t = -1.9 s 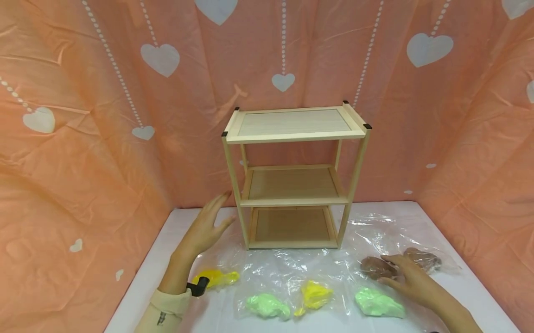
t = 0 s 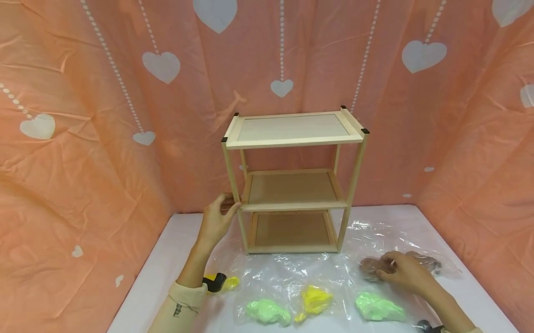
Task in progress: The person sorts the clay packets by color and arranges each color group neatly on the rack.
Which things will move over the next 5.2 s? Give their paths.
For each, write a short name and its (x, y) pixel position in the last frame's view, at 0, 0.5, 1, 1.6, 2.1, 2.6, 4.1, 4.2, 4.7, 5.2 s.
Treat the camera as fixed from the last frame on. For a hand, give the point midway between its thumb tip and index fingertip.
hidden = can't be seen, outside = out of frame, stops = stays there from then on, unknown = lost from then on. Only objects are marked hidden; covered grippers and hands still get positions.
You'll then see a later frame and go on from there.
brown clay in clear bag: (375, 268) (378, 251) (385, 228) (391, 206) (394, 184) (380, 164) (302, 119) (296, 119) (273, 119) (264, 126)
right hand: (376, 268) (380, 253) (388, 233) (396, 212) (402, 189) (391, 170) (306, 121) (300, 120) (276, 117) (265, 123)

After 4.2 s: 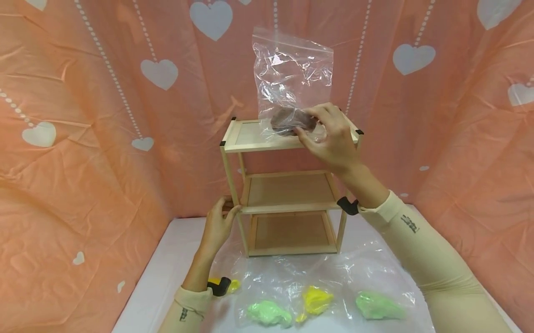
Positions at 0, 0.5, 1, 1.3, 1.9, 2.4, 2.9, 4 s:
brown clay in clear bag: (292, 121) (270, 122) (262, 128) stops
right hand: (296, 122) (273, 120) (262, 126) (261, 125) (265, 123) (277, 126) (302, 148) (367, 194)

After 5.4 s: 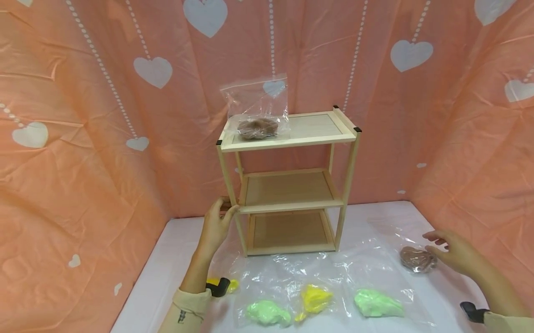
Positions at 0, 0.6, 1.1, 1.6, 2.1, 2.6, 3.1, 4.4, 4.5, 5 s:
brown clay in clear bag: (417, 259) (417, 259) (413, 259) (406, 256) (402, 254) (397, 244) (394, 225) (386, 183) (386, 179) (384, 158)
right hand: (423, 244) (423, 252) (424, 259) (415, 259) (410, 257) (407, 247) (405, 233) (403, 190) (403, 186) (400, 161)

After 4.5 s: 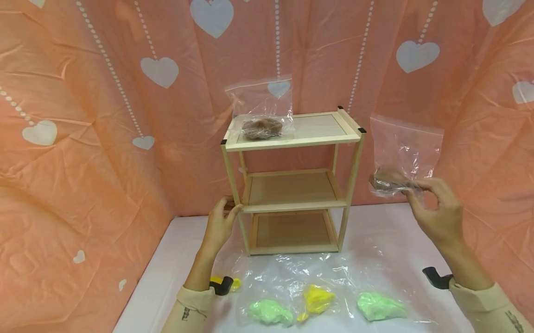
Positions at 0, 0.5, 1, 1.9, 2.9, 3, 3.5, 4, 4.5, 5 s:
brown clay in clear bag: (390, 180) (388, 158) (371, 137) (329, 116) (311, 119) (311, 122) stops
right hand: (407, 187) (405, 162) (387, 141) (346, 120) (325, 119) (324, 121) (323, 122) (326, 118) (346, 123) (374, 146)

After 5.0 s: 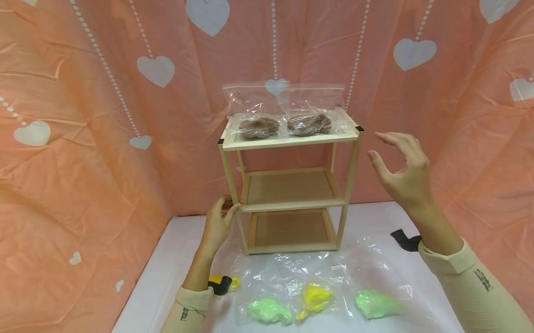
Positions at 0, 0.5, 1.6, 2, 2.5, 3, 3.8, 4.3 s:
right hand: (371, 145) (382, 175) (377, 241) (379, 264) (385, 288) (388, 299) (385, 304) (385, 305)

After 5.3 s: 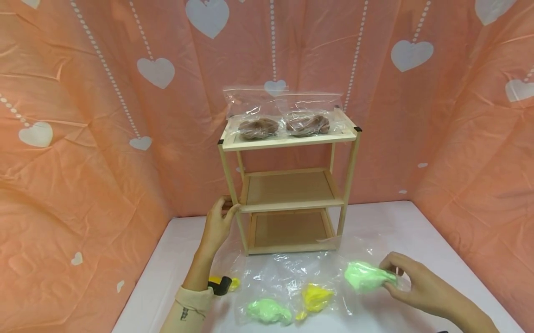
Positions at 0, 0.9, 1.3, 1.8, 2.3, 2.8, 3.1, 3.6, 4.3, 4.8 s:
green clay in clear bag: (367, 276) (334, 259) (319, 240) (297, 221) (287, 205) (276, 196) (269, 194) (263, 193) stops
right hand: (378, 283) (349, 258) (337, 240) (316, 221) (304, 207) (290, 201) (283, 197) (275, 196) (269, 196) (273, 196)

